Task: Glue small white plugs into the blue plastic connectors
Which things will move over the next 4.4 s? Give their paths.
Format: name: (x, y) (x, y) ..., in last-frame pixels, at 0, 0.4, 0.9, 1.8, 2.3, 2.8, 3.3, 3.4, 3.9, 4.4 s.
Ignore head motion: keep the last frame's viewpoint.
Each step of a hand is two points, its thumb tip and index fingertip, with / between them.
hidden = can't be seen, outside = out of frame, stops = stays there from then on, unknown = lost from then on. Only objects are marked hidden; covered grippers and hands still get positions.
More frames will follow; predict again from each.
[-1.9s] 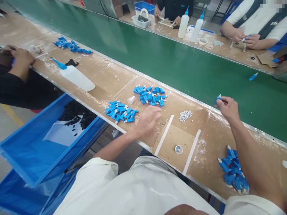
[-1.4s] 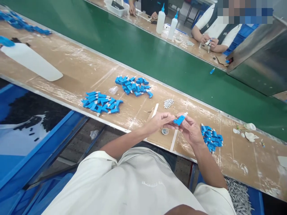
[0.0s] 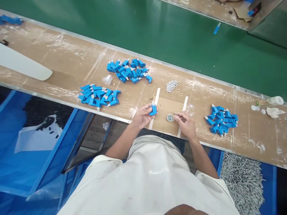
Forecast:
blue plastic connector: (153, 110) (155, 110) (163, 114) (168, 120) (168, 120) (159, 114) (160, 116) (160, 116) stops
small white plug: hidden hidden hidden hidden hidden hidden hidden hidden (179, 102) (179, 116)
left hand: (153, 108)/(153, 106) (155, 108)/(154, 106) (164, 111)/(164, 113) (169, 116)/(168, 121) (169, 116)/(169, 120) (158, 112)/(163, 112) (160, 113)/(162, 113) (161, 113)/(162, 113) (157, 110)/(159, 110) (159, 111)/(161, 112)
right hand: (173, 116)/(173, 115) (174, 114)/(172, 115) (182, 111)/(181, 114) (184, 120)/(181, 118) (185, 120)/(182, 118) (176, 113)/(175, 108) (180, 90)/(178, 90) (180, 90)/(178, 91) (178, 102)/(179, 102) (189, 110)/(185, 111)

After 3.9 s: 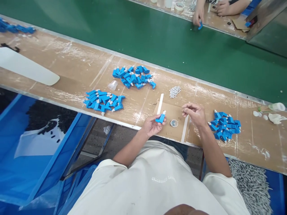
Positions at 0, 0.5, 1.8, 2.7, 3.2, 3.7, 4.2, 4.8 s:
blue plastic connector: (161, 118) (162, 121) (170, 125) (173, 123) (172, 125) (174, 129) (171, 131) (170, 128)
small white plug: (183, 108) (183, 123) (176, 128) hidden hidden hidden hidden hidden
left hand: (161, 116)/(163, 116) (163, 117)/(165, 118) (171, 122)/(171, 121) (172, 122)/(174, 119) (173, 123)/(173, 121) (175, 127)/(176, 127) (174, 130)/(173, 129) (171, 126)/(171, 126)
right hand: (182, 109)/(182, 108) (193, 117)/(189, 118) (179, 128)/(177, 127) (178, 123)/(177, 124) (175, 124)/(176, 124) (178, 129)/(176, 122) (176, 131)/(174, 123) (174, 127)/(172, 120)

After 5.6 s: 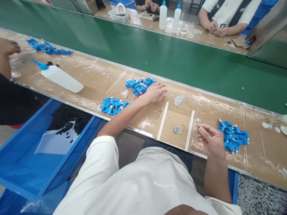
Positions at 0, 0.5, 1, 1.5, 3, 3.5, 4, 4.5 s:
blue plastic connector: hidden hidden (213, 127) (173, 122) (175, 131) (177, 133) (177, 133) (173, 130)
left hand: (163, 93)/(165, 91) (168, 101)/(170, 95) (193, 141)/(200, 131) (176, 123)/(176, 119) (177, 127)/(176, 131) (179, 129)/(178, 134) (178, 129)/(177, 133) (175, 128)/(176, 131)
right hand: (199, 130)/(198, 128) (228, 126)/(227, 127) (213, 126)/(211, 126) (188, 129)/(187, 125) (197, 128)/(196, 129) (192, 132)/(190, 131) (190, 131)/(187, 132) (194, 127)/(192, 127)

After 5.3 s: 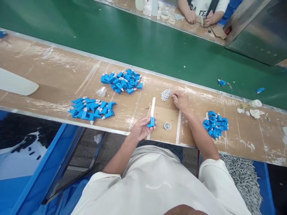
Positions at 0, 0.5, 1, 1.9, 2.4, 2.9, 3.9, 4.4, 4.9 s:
blue plastic connector: (152, 122) (153, 120) (153, 120) (161, 124) (161, 125) (163, 126) stops
left hand: (152, 119)/(154, 118) (153, 117)/(154, 118) (153, 116)/(155, 117) (162, 121)/(162, 121) (162, 122)/(162, 122) (163, 122)/(165, 123) (165, 126)/(165, 124) stops
right hand: (172, 96)/(169, 97) (173, 93)/(171, 96) (176, 97)/(173, 96) (170, 122)/(170, 119) (169, 122)/(166, 120) (173, 124)/(169, 122) (173, 125)/(171, 126) (170, 124)/(169, 125) (168, 125)/(169, 126)

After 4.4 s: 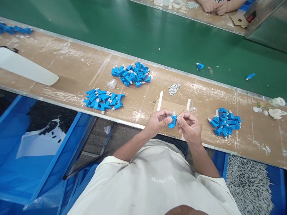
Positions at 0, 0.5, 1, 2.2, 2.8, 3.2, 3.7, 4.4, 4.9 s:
blue plastic connector: (200, 66) (200, 66) (200, 66) (200, 66) (230, 40) (233, 39) (203, 89) (188, 110) (173, 105)
blue plastic connector: (251, 76) (251, 76) (251, 76) (251, 76) (251, 76) (232, 96) (224, 105) (220, 110) (220, 110)
thin glue applicator stick: hidden hidden hidden hidden hidden hidden hidden (194, 113) (178, 119)
left hand: (173, 119)/(173, 117) (173, 119)/(172, 119) (177, 121)/(175, 123) (167, 55)/(165, 57) (185, 64)/(184, 63) (186, 71)/(192, 68) (186, 93)/(191, 92) (183, 111)/(189, 110) (170, 105)/(174, 101)
right hand: (178, 118)/(177, 119) (175, 119)/(176, 120) (179, 122)/(176, 117) (209, 127)/(203, 125) (221, 92)/(219, 92) (224, 71)/(228, 69) (214, 109)/(212, 106) (198, 116)/(194, 115) (176, 119)/(175, 118)

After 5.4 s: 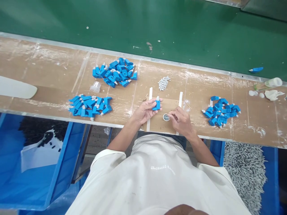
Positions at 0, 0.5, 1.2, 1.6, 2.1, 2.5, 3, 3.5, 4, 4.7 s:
blue plastic connector: (157, 105) (162, 112) (165, 116) (165, 116) (165, 116) (152, 109) (152, 109) (151, 108) (155, 108) (156, 113)
thin glue applicator stick: (170, 115) (175, 112) (174, 113) (173, 113) (172, 113) (169, 114) hidden hidden hidden (166, 108)
left hand: (158, 103)/(162, 99) (164, 109)/(168, 109) (167, 113)/(168, 114) (167, 113)/(167, 114) (166, 113)/(166, 114) (154, 107)/(155, 106) (154, 108)/(154, 106) (154, 106)/(153, 105) (157, 105)/(159, 104) (161, 108)/(158, 110)
right hand: (169, 114)/(167, 117) (183, 109)/(182, 111) (181, 114)/(179, 112) (179, 114)/(176, 112) (177, 115)/(174, 114) (172, 116)/(168, 115) (173, 82)/(172, 83) (172, 80)/(172, 82) (166, 103)/(168, 105) (166, 109)/(165, 110)

